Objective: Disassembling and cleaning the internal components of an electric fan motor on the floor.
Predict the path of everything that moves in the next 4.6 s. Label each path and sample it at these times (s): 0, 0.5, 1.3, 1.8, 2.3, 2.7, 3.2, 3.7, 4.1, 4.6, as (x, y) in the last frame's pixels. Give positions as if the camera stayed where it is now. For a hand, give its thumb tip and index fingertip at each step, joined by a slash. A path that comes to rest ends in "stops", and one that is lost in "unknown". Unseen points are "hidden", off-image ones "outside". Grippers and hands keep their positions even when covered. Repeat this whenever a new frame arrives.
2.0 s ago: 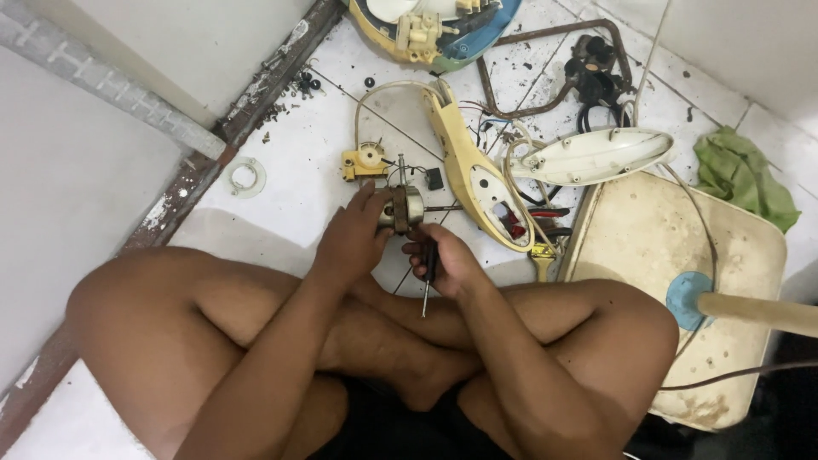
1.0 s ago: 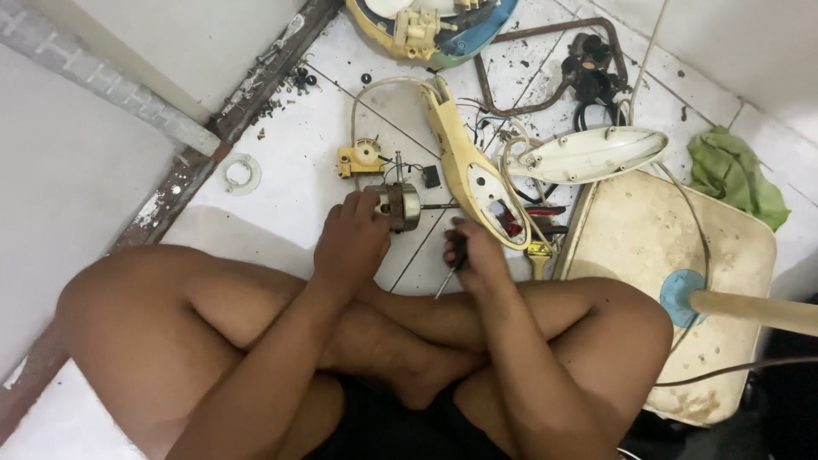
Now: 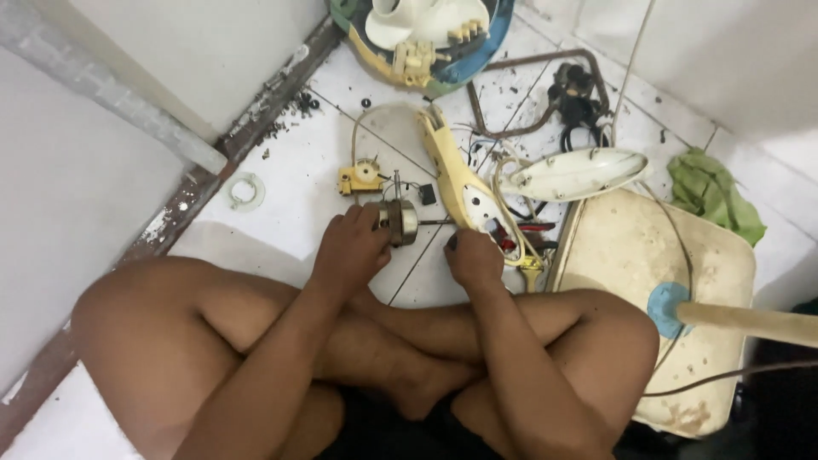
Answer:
metal fan motor: (396, 222) (402, 224) (399, 206) stops
black screwdriver handle: (454, 243) (455, 235) (458, 233) (458, 230) (472, 232) (471, 232) (467, 234) (459, 240) (497, 220) (474, 230)
metal screwdriver shaft: (460, 292) (471, 290) (456, 283) (461, 283) (448, 272) (441, 262) (437, 264) (430, 253) (424, 242) (424, 242)
small metal bolt: hidden hidden hidden hidden (410, 215) (422, 219) (427, 224) (424, 222) (404, 211) (427, 221)
left hand: (385, 242)/(378, 245) (376, 249)/(371, 248) (365, 258)/(364, 268) (368, 249)/(360, 256) (410, 220)/(403, 200) (411, 226)/(407, 212) (423, 226)/(417, 216) (417, 230)/(414, 221) (404, 217)/(402, 205) (416, 226)/(410, 216)
right hand: (452, 246)/(459, 250) (438, 236)/(434, 234) (438, 223)/(432, 224) (436, 223)/(431, 222) (441, 230)/(437, 217) (444, 228)/(439, 218) (441, 226)/(434, 222) (433, 229)/(432, 227) (472, 211)/(469, 208) (441, 226)/(438, 221)

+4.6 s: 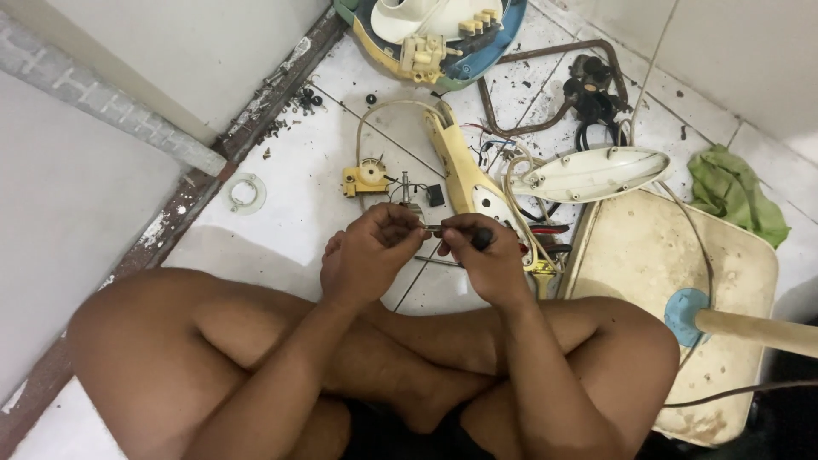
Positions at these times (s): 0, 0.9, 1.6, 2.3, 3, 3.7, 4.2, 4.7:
black screwdriver handle: (482, 239) (468, 250) (451, 285) stops
small metal bolt: (432, 227) (425, 233) (427, 231) (430, 230) (436, 230) (419, 226) (297, 169) (266, 156)
left hand: (421, 235)/(414, 223) (416, 237)/(410, 228) (417, 236)/(408, 232) (423, 232)/(411, 232) (424, 235)/(405, 240) (412, 225)/(396, 227) (298, 176)/(287, 179) (261, 162)/(257, 164)
right hand: (446, 233)/(444, 227) (433, 237)/(435, 233) (436, 243)/(439, 234) (443, 231)/(436, 228) (474, 225)/(446, 266) (479, 219)/(441, 241) (440, 241)/(438, 237) (441, 243)/(439, 240)

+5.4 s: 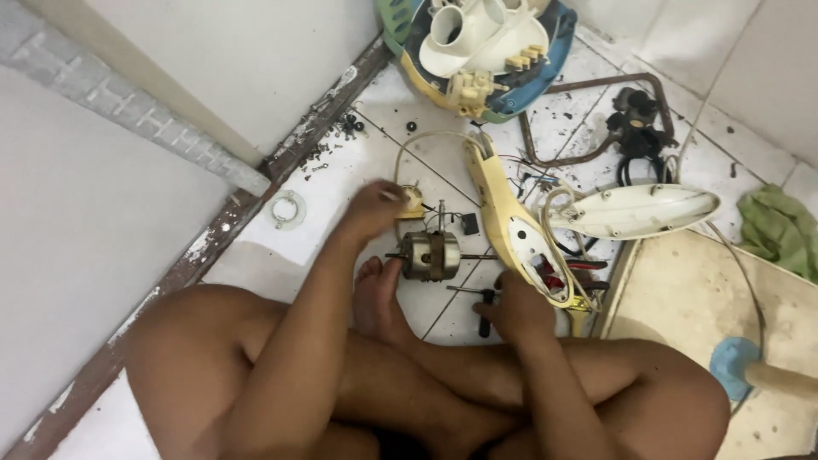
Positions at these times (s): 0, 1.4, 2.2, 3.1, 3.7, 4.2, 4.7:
metal fan motor: (429, 256) (506, 264) (517, 258) (483, 245) stops
metal screwdriver shaft: (468, 290) (503, 274) (537, 254) (552, 258) (522, 268) (516, 275) (510, 266)
left hand: (395, 196)/(393, 191) (495, 287)/(485, 222) (494, 283)/(498, 225) (493, 271)/(469, 198) (492, 265)/(473, 199) (496, 268)/(473, 200) (494, 259)/(468, 198)
right hand: (483, 309)/(501, 292) (517, 251)/(505, 246) (526, 257)/(518, 257) (569, 251)/(564, 241) (523, 268)/(515, 266) (507, 270)/(497, 270) (511, 266)/(504, 267)

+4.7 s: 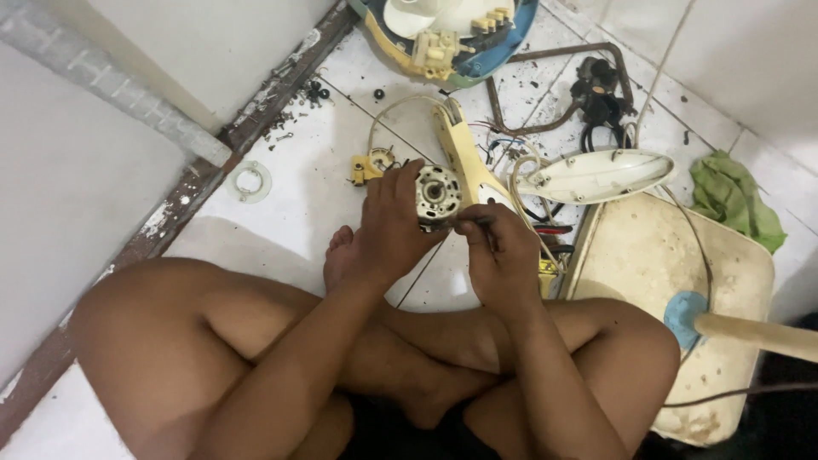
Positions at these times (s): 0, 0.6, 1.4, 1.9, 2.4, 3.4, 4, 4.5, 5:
metal fan motor: (435, 195) (436, 201) (426, 187) (415, 178) (424, 184) (435, 191) stops
black screwdriver handle: hidden hidden (481, 276) (472, 244) (519, 206) (497, 212) (486, 217) (477, 220) (463, 227)
metal screwdriver shaft: (460, 220) (445, 214) (405, 200) (391, 191) (405, 200) (445, 230) (449, 230) (442, 233) (437, 236)
left hand: (450, 222)/(421, 161) (450, 230)/(448, 169) (450, 207)/(422, 156) (438, 202)/(411, 148) (448, 208)/(434, 152) (453, 224)/(452, 163) (451, 219)/(450, 167) stops
right hand: (462, 221)/(455, 222) (451, 219)/(449, 206) (481, 290)/(498, 287) (479, 247)/(455, 231) (506, 221)/(476, 197) (503, 240)/(470, 205) (507, 235)/(487, 203) (501, 232)/(485, 211) (484, 233)/(485, 224)

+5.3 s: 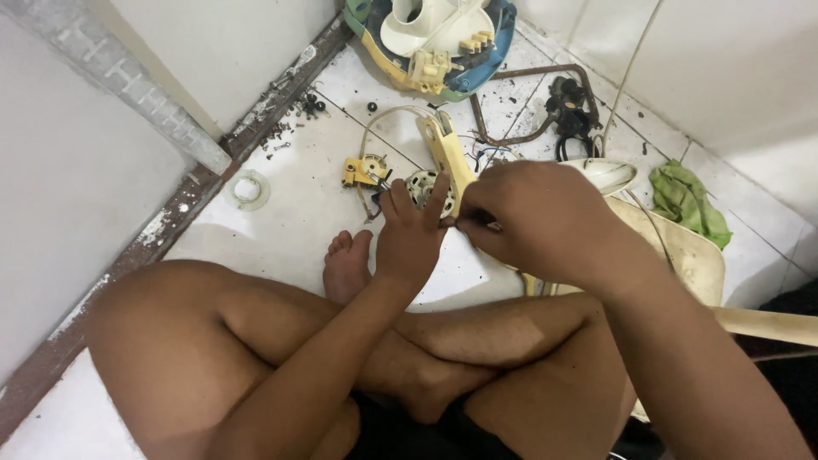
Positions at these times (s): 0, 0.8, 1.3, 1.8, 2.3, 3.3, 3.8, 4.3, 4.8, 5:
black screwdriver handle: (481, 217) (471, 206) (451, 208) (456, 211) (442, 211) (442, 216) (443, 215) (444, 218) (441, 223) (444, 216)
metal screwdriver shaft: (450, 222) (434, 219) hidden hidden hidden hidden hidden hidden hidden (425, 228)
left hand: (444, 225)/(445, 173) (434, 240)/(426, 179) (421, 243)/(434, 190) (417, 235)/(422, 179) (414, 241)/(426, 189) (411, 242)/(434, 192) (410, 240)/(430, 191) (411, 237)/(424, 183) stops
right hand: (477, 226)/(480, 215) (450, 217)/(453, 192) (446, 214)/(458, 207) (447, 215)/(456, 210) (440, 223)/(444, 213) (448, 224)/(449, 223) (436, 228)/(440, 213) (455, 221)/(442, 210) (450, 203)/(451, 197) (461, 218)/(440, 198)

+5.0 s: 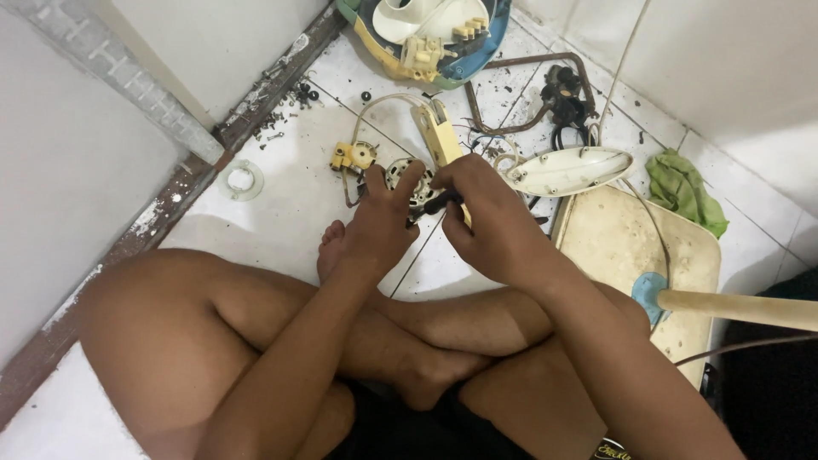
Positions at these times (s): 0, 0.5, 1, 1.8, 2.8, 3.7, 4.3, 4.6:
black screwdriver handle: (438, 202) (440, 197) (441, 211) (437, 189) (453, 191) (464, 192) (435, 257) (425, 249)
metal screwdriver shaft: (419, 215) (421, 211) (422, 214) (418, 205) hidden (422, 207) (424, 297) (410, 289)
left hand: (409, 225)/(416, 169) (409, 225)/(416, 169) (407, 228)/(414, 168) (408, 225)/(412, 167) (405, 226)/(407, 166) (402, 227)/(398, 162) (411, 217)/(401, 161) (422, 214)/(407, 169)
right hand: (456, 204)/(434, 184) (452, 193)/(421, 172) (462, 197)/(422, 168) (435, 203)/(426, 172) (435, 198)/(447, 150) (460, 194)/(461, 161) (438, 216)/(427, 218) (433, 214)/(421, 220)

